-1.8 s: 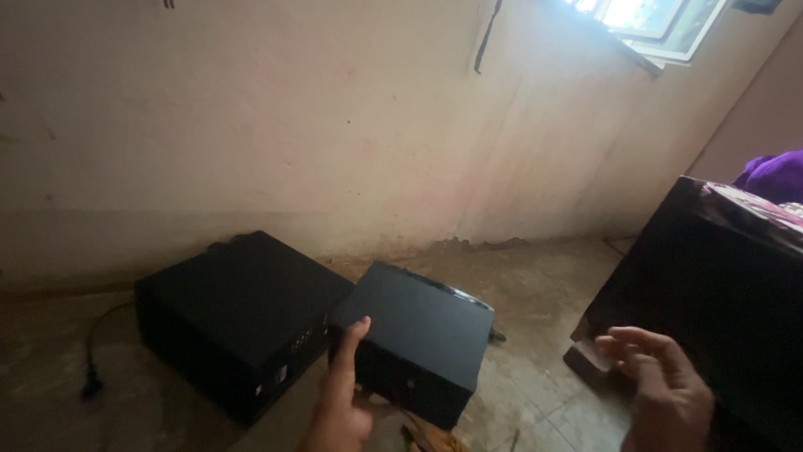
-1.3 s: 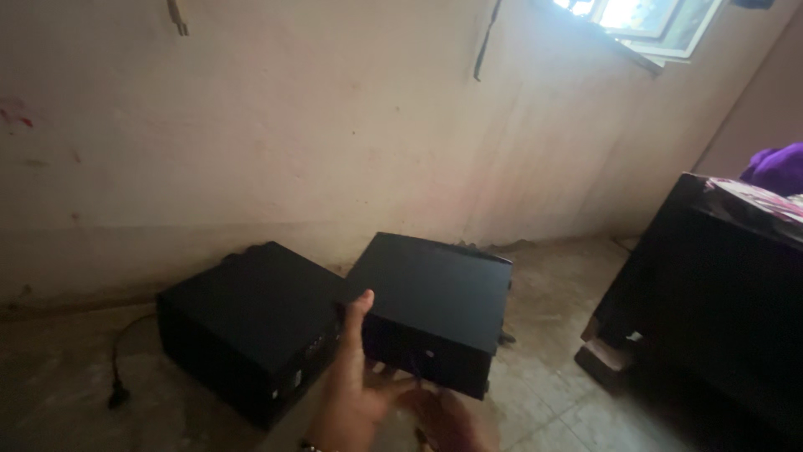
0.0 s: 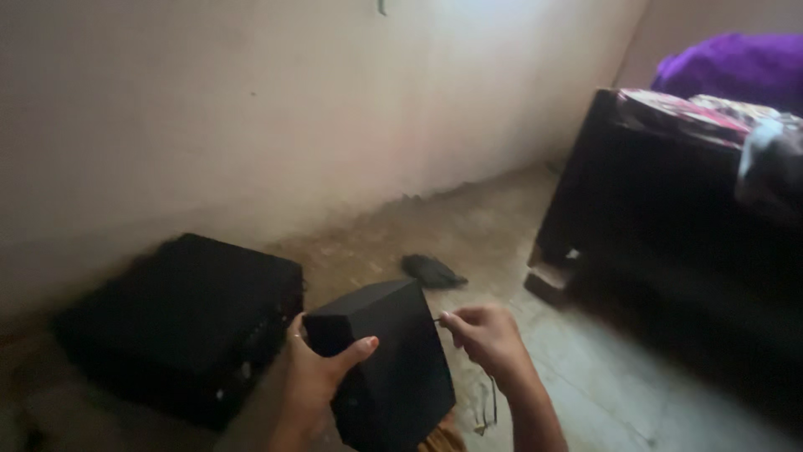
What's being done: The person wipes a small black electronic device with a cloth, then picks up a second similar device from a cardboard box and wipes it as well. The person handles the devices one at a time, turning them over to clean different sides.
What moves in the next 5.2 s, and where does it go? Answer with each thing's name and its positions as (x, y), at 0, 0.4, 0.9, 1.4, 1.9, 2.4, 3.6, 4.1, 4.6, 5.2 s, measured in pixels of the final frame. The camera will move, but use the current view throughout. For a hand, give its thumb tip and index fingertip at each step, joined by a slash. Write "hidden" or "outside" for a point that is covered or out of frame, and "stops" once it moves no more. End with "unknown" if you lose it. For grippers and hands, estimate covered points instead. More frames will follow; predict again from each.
small black speaker with cable: (383, 364) (334, 312) (339, 292) (374, 288) (378, 301) (399, 310) (340, 344) (327, 334) (311, 339) (319, 295)
left hand: (373, 335)/(308, 318) (301, 308)/(272, 325) (319, 329)/(274, 317) (275, 304)/(328, 309) (353, 368)/(294, 299) (333, 385)/(309, 314) (323, 317)/(255, 310) (301, 308)/(275, 298) (294, 312)/(261, 303) (271, 311)/(291, 311)
right hand: (446, 314)/(443, 326) (359, 333)/(349, 334) (354, 353)/(349, 355) (382, 323)/(378, 325) (390, 311)/(387, 312) (413, 303)/(412, 304) (430, 326)/(434, 322) (430, 324)/(437, 313) (478, 294)/(484, 290) (345, 352)/(339, 341)

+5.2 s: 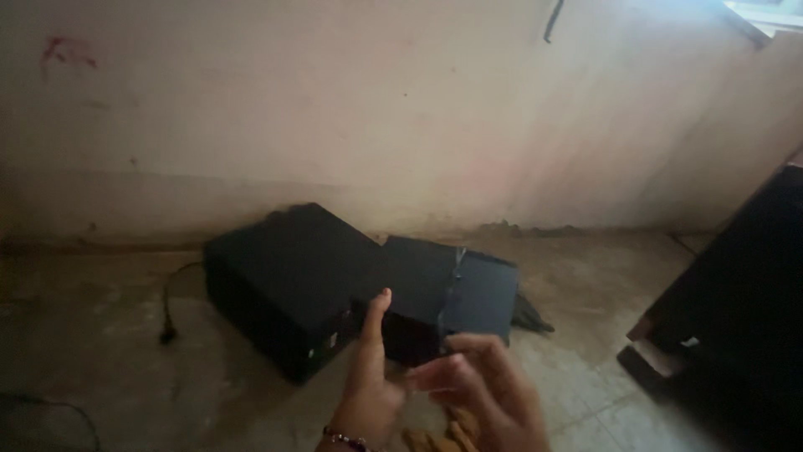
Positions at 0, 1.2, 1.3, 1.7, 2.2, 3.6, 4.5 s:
small black speaker with cable: (442, 299) (464, 321) (464, 326) (452, 323) (418, 301) (333, 271) (323, 255)
left hand: (396, 301)/(405, 305) (402, 315)/(427, 347) (405, 317)/(430, 350) (396, 312)/(401, 352) (356, 296)/(389, 308) (293, 237)/(287, 282) (285, 219)/(288, 261)
right hand: (460, 364)/(452, 351) (453, 363)/(470, 344) (460, 367)/(472, 354) (456, 370)/(468, 355) (437, 371)/(439, 353) (359, 325)/(384, 300) (333, 315)/(361, 284)

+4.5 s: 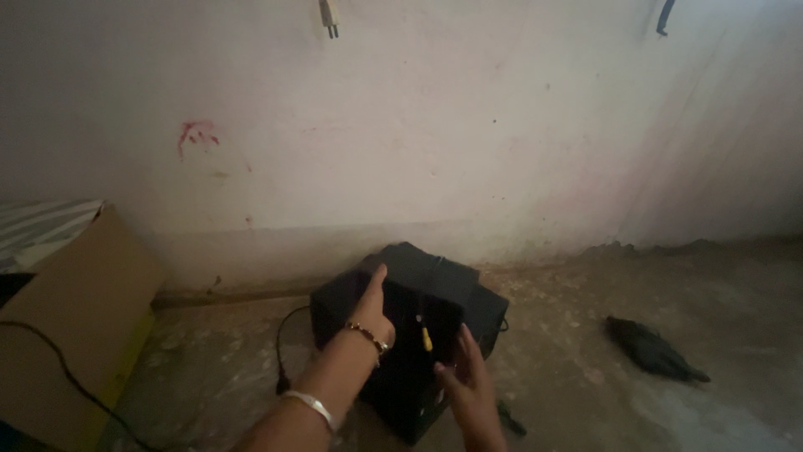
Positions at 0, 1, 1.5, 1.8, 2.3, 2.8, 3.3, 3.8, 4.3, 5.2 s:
small black speaker with cable: (420, 299) (421, 262) (421, 257) (389, 238) stops
cardboard box with striped flap: (73, 326) (73, 326) (73, 326) (73, 326) (73, 326) (73, 326) outside outside outside outside
left hand: (383, 265)/(386, 305) (379, 255)/(403, 268) (389, 256)/(400, 274) (369, 268)/(367, 276) (103, 232)/(111, 249) (2, 327)/outside (29, 358)/(23, 376) (76, 335)/(67, 345) outside (109, 340)/(101, 331)
right hand: (438, 367)/(463, 330) (426, 353)/(442, 303) (431, 348)/(443, 314) (414, 355)/(405, 346) (189, 310)/(175, 301) outside (4, 429)/(20, 409) (72, 363)/(77, 343) outside/(11, 284) (190, 227)/(189, 195)

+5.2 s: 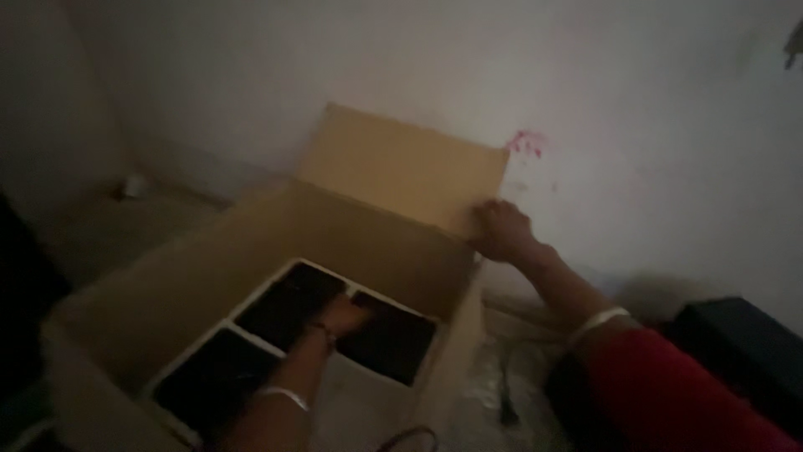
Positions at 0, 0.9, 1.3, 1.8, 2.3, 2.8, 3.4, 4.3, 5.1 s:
small black speaker with cable: (391, 339) (371, 347) (385, 337) (383, 343) (386, 348) (390, 350) (385, 345) (377, 328) (477, 235)
cardboard box with striped flap: (295, 301) (481, 298) stops
left hand: (368, 311)/(358, 297) (364, 318)/(351, 319) (354, 284)/(349, 296) (342, 245)/(348, 256) (348, 251)/(349, 260) (357, 291)/(346, 282) (341, 307)/(335, 308) (324, 289)/(326, 294) (423, 189)/(429, 191)
right hand: (468, 243)/(474, 212) (377, 329)/(366, 311) (363, 353)/(362, 306) (357, 360)/(359, 309) (358, 366)/(351, 302) (383, 387)/(367, 304) (395, 382)/(369, 304) (375, 346)/(362, 269) (491, 289)/(503, 144)

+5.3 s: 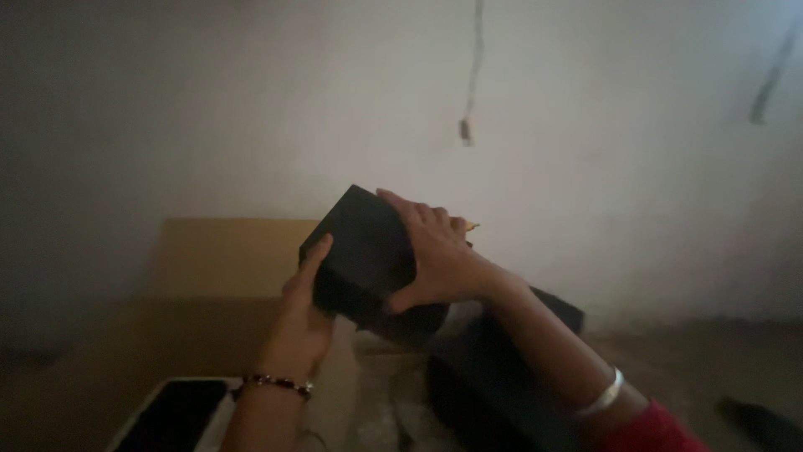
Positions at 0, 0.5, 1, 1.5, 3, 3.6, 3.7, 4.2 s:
small black speaker with cable: (376, 266) (598, 284) (611, 353) (631, 374) (581, 347) (546, 321) (536, 315) (552, 329)
left hand: (325, 239)/(337, 241) (573, 263)/(538, 254) (594, 330)/(520, 337) (604, 342)/(536, 358) (564, 324)/(485, 347) (491, 320)/(504, 323) (480, 317)/(491, 324) (525, 309)/(495, 322)
right hand: (391, 310)/(386, 193) (617, 349)/(662, 224) (637, 411)/(661, 329) (733, 410)/(728, 383) (668, 369)/(664, 343) outside/(802, 364) outside (758, 424)/(748, 393)

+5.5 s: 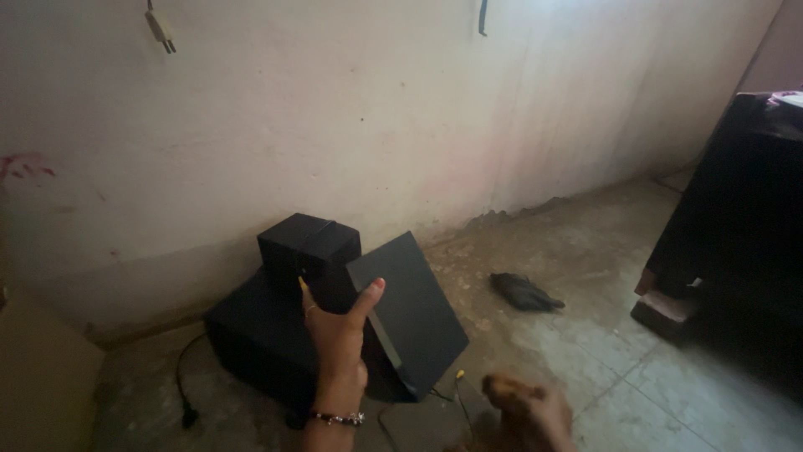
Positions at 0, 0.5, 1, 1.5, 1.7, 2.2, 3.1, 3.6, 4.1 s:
small black speaker with cable: (399, 316) (384, 305) (435, 288) (451, 293) (434, 285) (398, 276) (375, 289) (362, 268) (329, 276)
orange-brown cloth: (507, 399) (516, 337) (523, 297) (528, 310) (530, 315) (513, 287) (451, 290) (391, 287) (404, 319)
left hand: (380, 286)/(326, 271) (356, 276)/(316, 278) (373, 281)/(358, 225) (396, 286)/(378, 248) (354, 277)/(368, 279) (330, 274)/(341, 293) (375, 282)/(381, 298) (314, 283)/(325, 278) (278, 279)/(303, 278)
right hand: (511, 394)/(517, 395) (549, 291)/(525, 277) (539, 294)/(506, 272) (517, 301)/(488, 288) (527, 303)/(502, 288) (506, 294)/(539, 255) (464, 262)/(470, 219) (401, 289)/(395, 252) (431, 324)/(419, 312)

